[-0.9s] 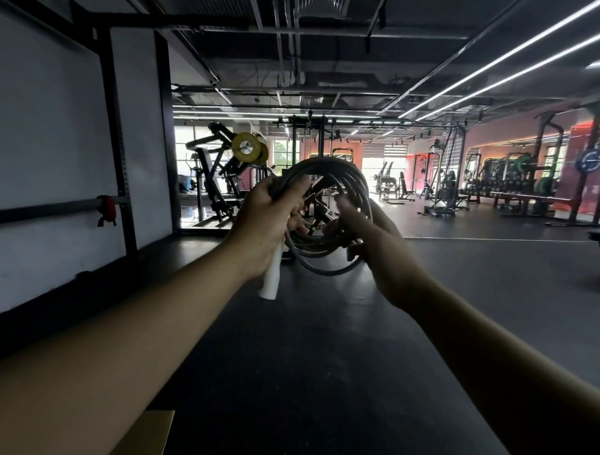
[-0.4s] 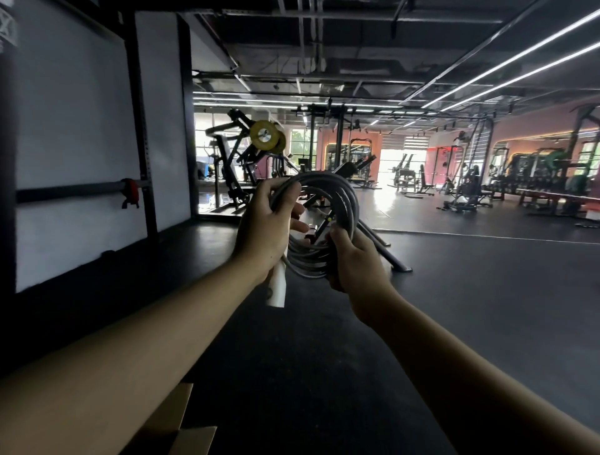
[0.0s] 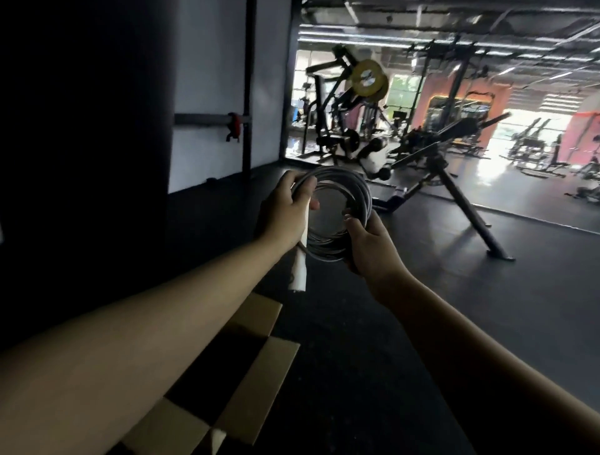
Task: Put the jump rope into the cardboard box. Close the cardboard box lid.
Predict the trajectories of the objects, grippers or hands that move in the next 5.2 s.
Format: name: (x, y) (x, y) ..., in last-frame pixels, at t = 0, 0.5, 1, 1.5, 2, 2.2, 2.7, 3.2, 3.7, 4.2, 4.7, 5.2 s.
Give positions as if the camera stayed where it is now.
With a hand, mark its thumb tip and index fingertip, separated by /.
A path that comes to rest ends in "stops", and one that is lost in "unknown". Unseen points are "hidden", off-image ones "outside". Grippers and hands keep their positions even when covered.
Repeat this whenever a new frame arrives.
coiled gray jump rope with white handles: (331, 215) (190, 273) (200, 323) (203, 360) (201, 358) (202, 346) stops
brown cardboard box: (214, 380) (214, 380) (214, 380) (214, 380) (214, 380) (214, 380) (214, 380) (215, 369) (217, 370) (218, 368) (215, 366) (211, 365)
left hand: (308, 179)/(310, 185) (201, 250)/(210, 257) (186, 333)/(186, 338) (187, 378)/(184, 385) (186, 369)/(183, 374) (184, 347)/(176, 357) (152, 382)/(89, 409) (148, 369)/(124, 381) (208, 374)/(194, 361) (208, 375)/(194, 368) (207, 364)/(190, 350) (153, 340)/(127, 328)
right hand: (342, 215)/(337, 216) (235, 259)/(237, 267) (218, 318)/(219, 326) (216, 360)/(218, 363) (213, 360)/(214, 353) (209, 337)/(213, 335) (237, 305)/(245, 291) (232, 320)/(240, 302) (207, 366)/(209, 345) (208, 374)/(210, 345) (211, 364)/(220, 335) (259, 367)/(268, 342)

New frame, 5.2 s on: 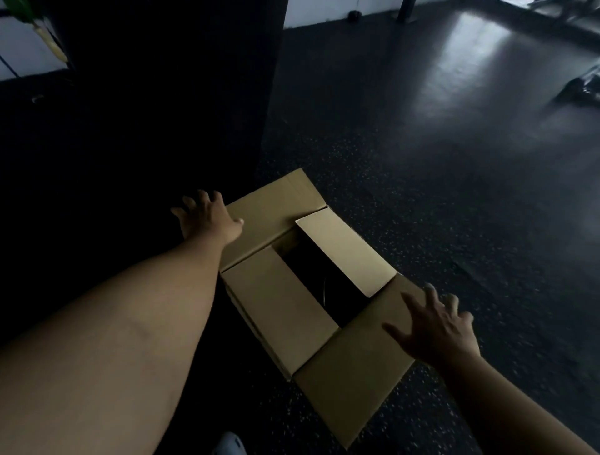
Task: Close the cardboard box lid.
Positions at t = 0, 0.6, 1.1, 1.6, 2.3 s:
left hand: (241, 222)/(213, 194) (288, 204)/(274, 189) (310, 259)/(325, 250) (308, 276)/(322, 263) (303, 284)/(318, 260)
right hand: (381, 327)/(402, 289) (370, 335)/(394, 294) (325, 282)/(352, 244) (312, 295)/(327, 261) (308, 287)/(323, 262)

